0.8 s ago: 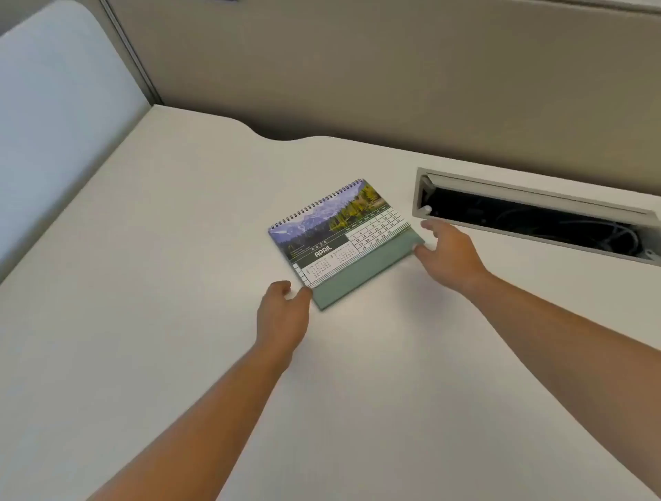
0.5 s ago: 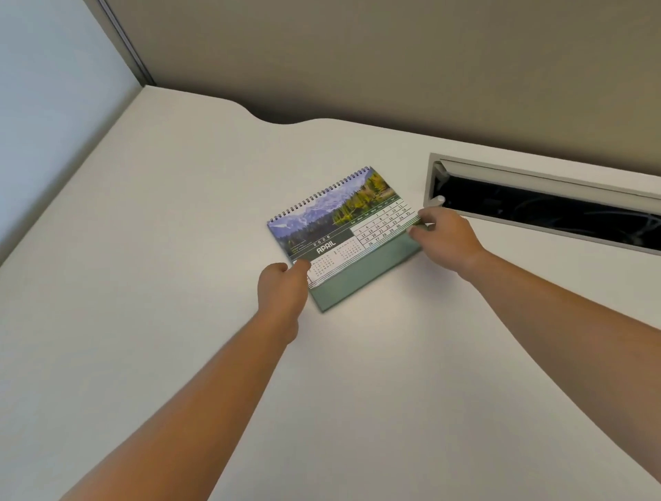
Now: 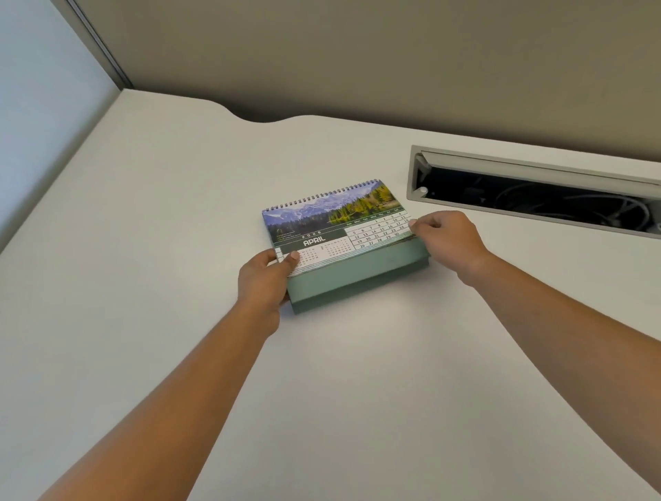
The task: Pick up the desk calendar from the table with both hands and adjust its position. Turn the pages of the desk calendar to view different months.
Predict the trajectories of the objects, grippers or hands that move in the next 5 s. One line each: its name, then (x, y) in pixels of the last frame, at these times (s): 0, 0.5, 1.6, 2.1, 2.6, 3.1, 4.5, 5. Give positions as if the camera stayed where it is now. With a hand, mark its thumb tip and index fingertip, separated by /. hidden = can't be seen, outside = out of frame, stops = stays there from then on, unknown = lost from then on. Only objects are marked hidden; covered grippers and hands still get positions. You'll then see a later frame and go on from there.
spiral-bound desk calendar: (345, 244) (383, 313) (389, 364) (389, 376) (401, 460) (386, 472) (386, 377) (387, 381)
left hand: (296, 254)/(292, 252) (327, 336)/(323, 300) (299, 381)/(298, 368) (282, 379)/(296, 380) (263, 448)/(235, 385) (282, 403)/(292, 362) (263, 287)/(262, 335) (259, 286)/(272, 323)
right hand: (410, 218)/(412, 232) (464, 254)/(444, 273) (458, 399)/(467, 369) (464, 405)/(468, 417) outside/(511, 492) outside/(626, 440) (468, 392)/(471, 373) (475, 404)/(472, 379)

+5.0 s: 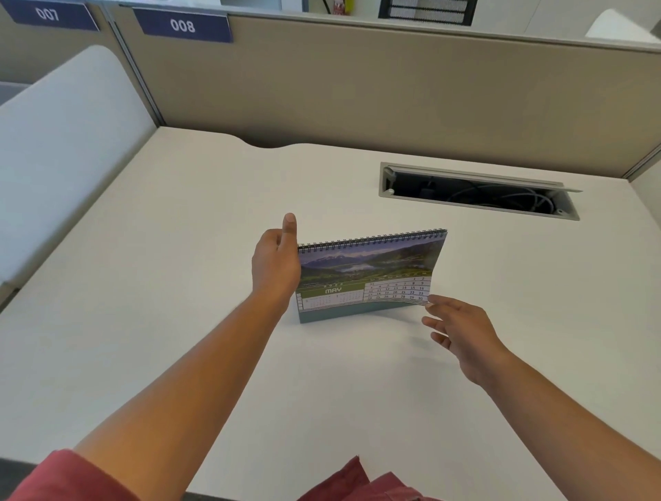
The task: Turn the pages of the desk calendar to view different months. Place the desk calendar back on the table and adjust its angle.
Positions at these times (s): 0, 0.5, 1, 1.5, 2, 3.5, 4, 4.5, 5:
spiral-bound desk calendar: (368, 276) (371, 280) (372, 285) (377, 283) (364, 277) (365, 271) (368, 260) stops
left hand: (287, 212)/(293, 240) (284, 216)/(295, 239) (276, 276)/(262, 250) (296, 325)/(306, 312) (287, 242)/(289, 239) (293, 233)/(296, 261) (298, 228)/(307, 261) (297, 219)/(310, 257) (296, 219)/(312, 263)
right hand: (429, 305)/(428, 295) (429, 307)/(424, 307) (430, 306)/(443, 318) (470, 277)/(452, 276) (504, 243)/(453, 261) (421, 239)/(428, 240) (417, 237)/(425, 238) (417, 230)/(412, 244) (415, 244)/(420, 246)

